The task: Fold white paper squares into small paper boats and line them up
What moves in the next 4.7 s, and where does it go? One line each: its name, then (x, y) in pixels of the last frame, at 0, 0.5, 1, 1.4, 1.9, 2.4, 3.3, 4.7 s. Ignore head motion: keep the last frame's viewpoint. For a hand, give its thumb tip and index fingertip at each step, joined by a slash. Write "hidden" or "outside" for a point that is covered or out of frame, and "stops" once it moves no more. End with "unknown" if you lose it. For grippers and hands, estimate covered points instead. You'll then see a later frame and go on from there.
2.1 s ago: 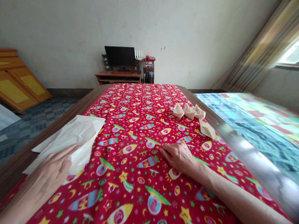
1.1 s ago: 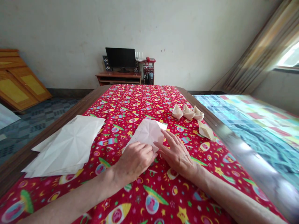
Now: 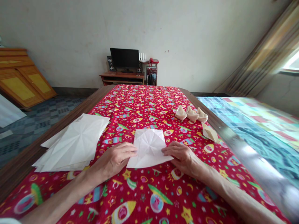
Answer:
white creased paper sheet: (149, 147) (150, 141) stops
left hand: (132, 155)/(140, 156) (135, 147)/(132, 155) (136, 144)/(132, 150) (136, 150)/(138, 154) (138, 142)/(132, 149) (138, 143)/(132, 145) (149, 152)/(156, 143) (151, 157)/(157, 147)
right hand: (169, 155)/(163, 158) (165, 149)/(171, 157) (164, 147)/(165, 150) (162, 153)/(158, 154) (164, 144)/(169, 149) (164, 142)/(167, 147) (164, 140)/(166, 146) (153, 170)/(152, 147)

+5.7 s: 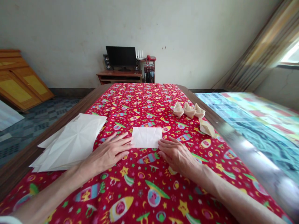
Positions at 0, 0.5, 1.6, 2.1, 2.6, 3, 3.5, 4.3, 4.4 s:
left hand: (127, 152)/(134, 146) (130, 144)/(145, 140) (138, 149)/(144, 147) (140, 147)/(141, 150) (139, 141)/(136, 146) (141, 141)/(144, 136) (150, 155)/(157, 144) (136, 154)/(143, 148) (136, 154)/(142, 149)
right hand: (160, 152)/(157, 152) (161, 149)/(157, 148) (163, 147)/(158, 147) (161, 146)/(162, 149) (159, 141)/(163, 142) (159, 140)/(163, 143) (159, 140)/(163, 139) (159, 151)/(157, 150) (159, 150)/(158, 150)

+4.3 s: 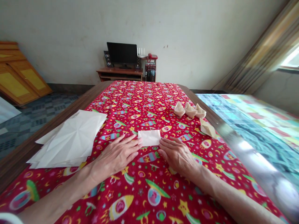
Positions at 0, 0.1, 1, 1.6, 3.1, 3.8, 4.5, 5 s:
white creased paper sheet: (149, 138) (149, 138) (158, 125) (150, 143) (152, 142) (152, 142) (151, 142) (149, 144)
left hand: (137, 153)/(144, 147) (137, 152)/(142, 148) (131, 140)/(141, 128) (145, 159)/(148, 159) (144, 150)/(138, 154) (143, 150)/(146, 143) (139, 161)/(153, 155) (121, 164)/(138, 159)
right hand: (160, 150)/(158, 149) (160, 149)/(159, 150) (168, 134)/(169, 138) (156, 157)/(157, 160) (158, 163)/(156, 160) (158, 162)/(156, 160) (158, 162)/(157, 162) (158, 161)/(160, 163)

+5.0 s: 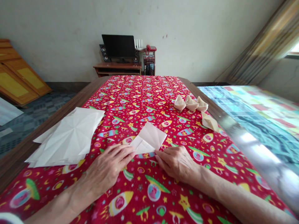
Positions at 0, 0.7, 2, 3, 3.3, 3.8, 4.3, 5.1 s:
left hand: (120, 160)/(137, 155) (139, 151)/(149, 146) (135, 152)/(148, 146) (135, 154)/(151, 145) (136, 154)/(151, 145) (136, 154)/(152, 146) (134, 155)/(150, 150) (147, 154)/(154, 141)
right hand: (158, 157)/(160, 159) (168, 139)/(160, 133) (156, 138)/(158, 142) (152, 137)/(156, 139) (152, 136)/(156, 138) (156, 156)/(148, 147) (170, 153)/(159, 147) (164, 151)/(158, 148)

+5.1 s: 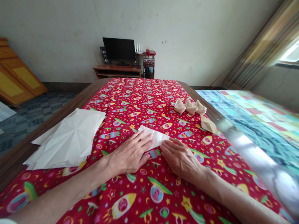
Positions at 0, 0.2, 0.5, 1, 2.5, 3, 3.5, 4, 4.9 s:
left hand: (149, 156)/(155, 143) (150, 158)/(156, 142) (148, 156)/(155, 143) (147, 140)/(151, 124) (144, 134)/(144, 127) (144, 134)/(143, 128) (144, 132)/(142, 134) (141, 134)/(140, 137) (154, 155)/(156, 139)
right hand: (166, 153)/(159, 150) (166, 153)/(159, 150) (166, 150)/(161, 150) (160, 142)/(164, 138) (162, 130)/(160, 130) (157, 135)/(158, 131) (158, 133)/(159, 133) (159, 136)/(160, 139) (156, 145)/(152, 138)

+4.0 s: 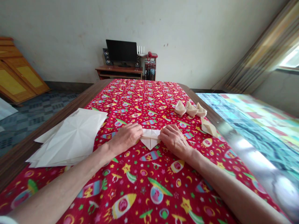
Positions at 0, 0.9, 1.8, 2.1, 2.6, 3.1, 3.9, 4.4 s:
white creased paper sheet: (150, 138) (150, 136) (151, 137) (151, 137) (150, 137) (152, 131) (153, 133) (154, 134)
left hand: (142, 135)/(141, 138) (154, 156)/(157, 140) (142, 134)/(140, 133) (144, 137)/(142, 130) (145, 137)/(145, 132) (142, 129)/(146, 132) (143, 135)/(140, 137) (142, 132)/(139, 136)
right hand: (159, 137)/(161, 140) (157, 147)/(152, 140) (163, 140)/(162, 139) (162, 136)/(163, 135) (162, 136)/(160, 129) (165, 136)/(164, 137) (165, 139)/(166, 141) unknown

